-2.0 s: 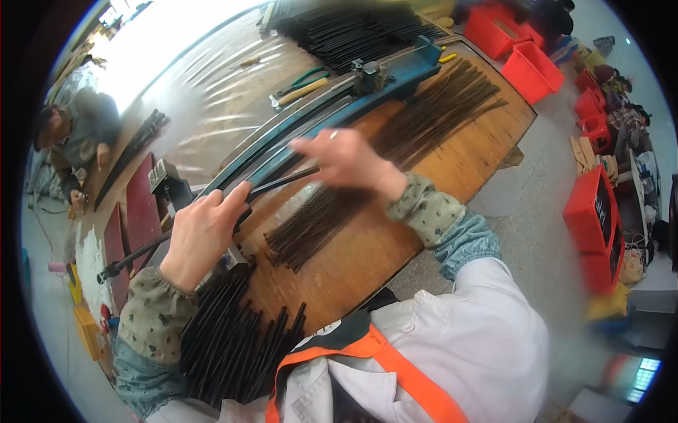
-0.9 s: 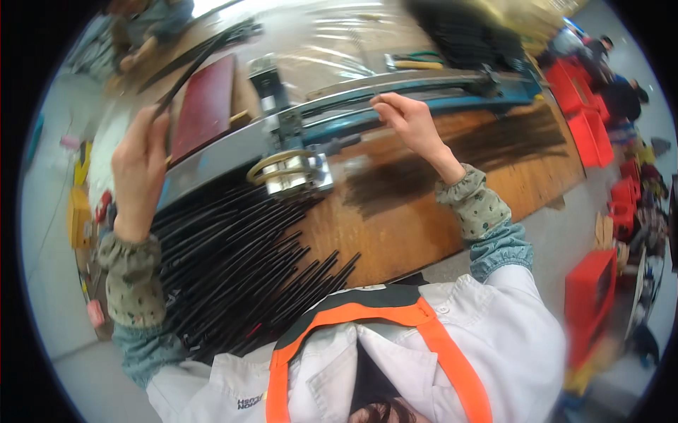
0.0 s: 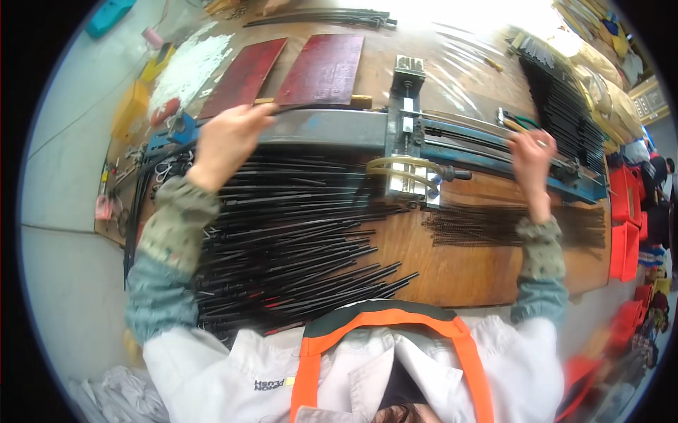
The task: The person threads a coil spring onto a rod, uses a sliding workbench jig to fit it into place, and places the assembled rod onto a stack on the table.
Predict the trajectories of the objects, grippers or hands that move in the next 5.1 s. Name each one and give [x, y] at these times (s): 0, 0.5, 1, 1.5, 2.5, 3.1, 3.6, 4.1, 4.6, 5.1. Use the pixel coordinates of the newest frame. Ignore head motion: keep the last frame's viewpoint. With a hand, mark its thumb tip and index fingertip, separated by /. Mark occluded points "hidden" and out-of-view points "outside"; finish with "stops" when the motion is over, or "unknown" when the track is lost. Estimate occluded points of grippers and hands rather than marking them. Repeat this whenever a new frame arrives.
black rod with end fitting: [249, 112] [288, 111] [299, 110] [308, 113] hidden hidden hidden hidden hidden hidden
black rod with end fitting: hidden hidden hidden hidden [292, 318] [311, 302] [463, 160] [444, 132] [418, 119] [412, 167]
long coil spring: [424, 106] [470, 137] hidden hidden hidden hidden hidden hidden hidden hidden
long coil spring: hidden hidden hidden hidden hidden [507, 263] [551, 213] [554, 205] [540, 214] [517, 198]
metal jig slider: [564, 169] [531, 157] [493, 145] [570, 174] stops
left hand: [270, 120]/[270, 107] [381, 118]/[367, 117] [374, 114]/[360, 116] [369, 111]/[363, 109] [353, 283]/[343, 283] [422, 274]/[409, 271] [476, 171]/[510, 165] [480, 155]/[488, 149] [452, 153]/[474, 147] [442, 189]/[470, 177]
right hand: [512, 142]/[513, 140] [539, 155]/[539, 153] [494, 184]/[493, 176] [461, 184]/[459, 172] [454, 239]/[450, 230] [454, 258]/[449, 250] [534, 208]/[554, 193] [541, 190]/[553, 177] [521, 210]/[533, 191] [576, 202]/[589, 212]

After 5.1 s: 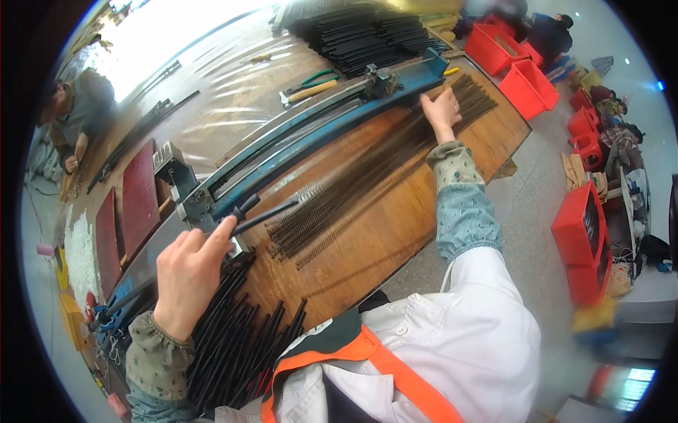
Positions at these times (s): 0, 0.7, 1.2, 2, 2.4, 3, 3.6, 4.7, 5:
black rod with end fitting: [180, 264] [162, 252] [153, 288] [96, 279] [106, 330] [134, 282] [136, 261] hidden hidden
long coil spring: [366, 143] [335, 165] [278, 188] [170, 126] [102, 182] [213, 165] [250, 154] hidden hidden
left hand: [224, 246]/[230, 219] [198, 236]/[204, 209] [174, 276]/[173, 255] [103, 268]/[96, 259] [109, 319]/[102, 312] [150, 263]/[145, 254] [181, 214]/[176, 222] [157, 211]/[154, 213] [191, 291]/[189, 290]
right hand: [422, 93]/[444, 89] [322, 168]/[313, 161] [267, 202]/[259, 196] [254, 170]/[246, 163] [167, 204]/[167, 200] [303, 112]/[304, 110] [337, 104]/[332, 99] [316, 275]/[304, 244] [325, 280]/[309, 278]

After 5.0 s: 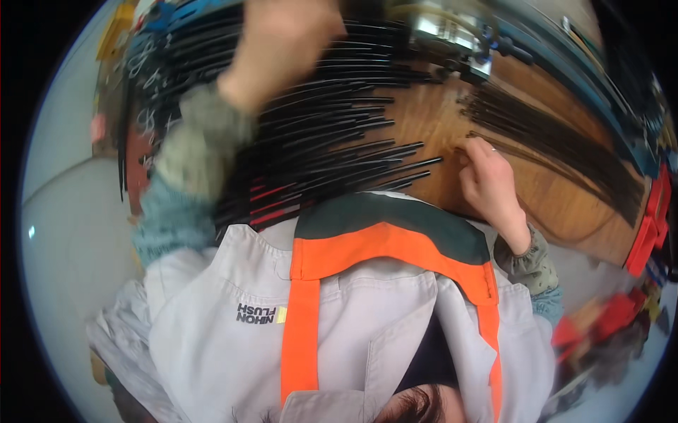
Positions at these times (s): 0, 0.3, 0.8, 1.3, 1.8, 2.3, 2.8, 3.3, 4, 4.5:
black rod with end fitting: hidden [285, 193] [279, 150] outside outside outside hidden outside outside outside
long coil spring: [551, 235] [519, 193] [520, 185] [587, 126] [579, 108] [567, 99] hidden hidden [545, 29] [523, 12]
left hand: [336, 32]/[333, 28] [337, 162]/[330, 155] [352, 140]/[374, 121] outside/[554, 0] outside outside unknown
right hand: [468, 168]/[459, 150] [418, 149]/[411, 137] [444, 148]/[422, 110] [598, 104]/[620, 99] [575, 79]/[596, 58] [533, 50]/[551, 30] outside outside [602, 93]/[603, 89] [593, 68]/[594, 68]

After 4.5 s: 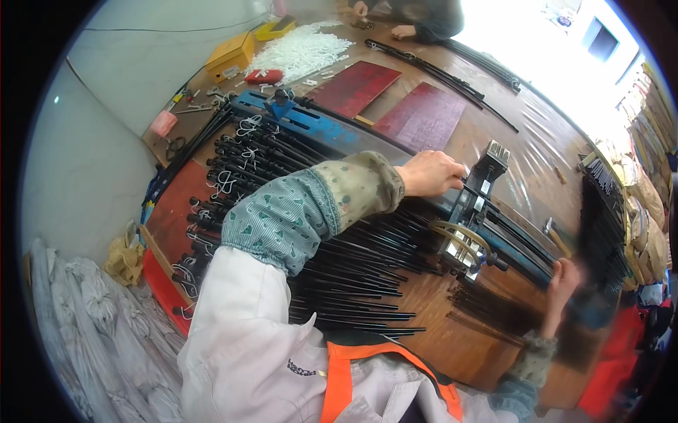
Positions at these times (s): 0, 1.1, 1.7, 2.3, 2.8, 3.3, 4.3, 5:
black rod with end fitting: [376, 132] [415, 160] hidden hidden hidden hidden hidden hidden
black rod with end fitting: hidden hidden hidden hidden [383, 312] [418, 308] [512, 222] [477, 208]
long coil spring: hidden hidden [512, 346] [515, 334] [522, 343] [526, 347] [570, 312] [547, 305]
black jig valve lever: [496, 262] [483, 254] [497, 261] stops
left hand: [461, 184]/[456, 179] [434, 166]/[447, 160] [414, 190]/[421, 179] [379, 320]/[385, 308] [399, 318]/[407, 301] [426, 321]/[432, 308] [520, 228]/[540, 230] [468, 215]/[501, 219]
right hand: [559, 263]/[560, 262] [480, 260]/[481, 253] [458, 319]/[457, 309] [427, 310]/[431, 309] [427, 322]/[428, 313] [446, 332]/[456, 325] [569, 302]/[578, 298] [525, 285]/[536, 277]

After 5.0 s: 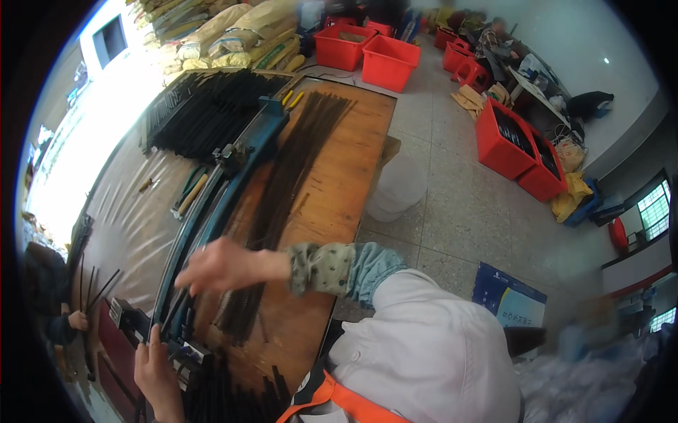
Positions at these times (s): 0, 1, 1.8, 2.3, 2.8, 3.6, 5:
black rod with end fitting: [154, 354] outside [140, 411] outside [147, 420] [144, 395] hidden
long coil spring: [217, 249] [82, 337] [116, 282] [82, 326] [151, 296] [172, 268] hidden
left hand: [164, 357]/[155, 328] outside [137, 373]/[127, 363] outside [151, 402]/[143, 394] [154, 347]/[154, 354] [294, 412]/[289, 419]
right hand: [197, 294]/[187, 285] [145, 345]/[140, 341] [172, 239]/[178, 243] [147, 341]/[144, 338] [193, 209]/[191, 209] [218, 191]/[206, 189] [259, 334]/[249, 340]

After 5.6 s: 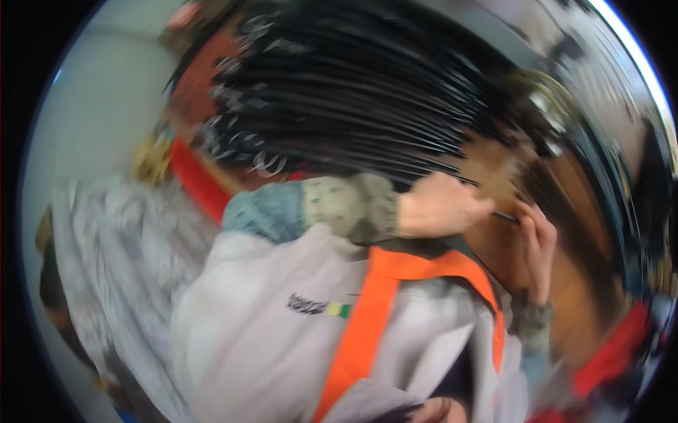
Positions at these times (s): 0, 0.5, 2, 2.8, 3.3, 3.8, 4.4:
black rod with end fitting: [366, 190] [496, 158] outside outside outside outside outside
long coil spring: [561, 259] [578, 269] [637, 129] outside [602, 137] [597, 136] hidden
left hand: [471, 211]/[470, 205] [517, 189]/[534, 189] [519, 2]/[566, 11] outside [533, 52]/[531, 44] [538, 55]/[526, 48] [523, 47]/[509, 40]
right hand: [524, 215]/[517, 206] [523, 210]/[543, 191] [602, 180]/[609, 170] [529, 48]/[532, 49] [622, 203]/[624, 202] [622, 209]/[624, 206] [571, 164]/[579, 153]

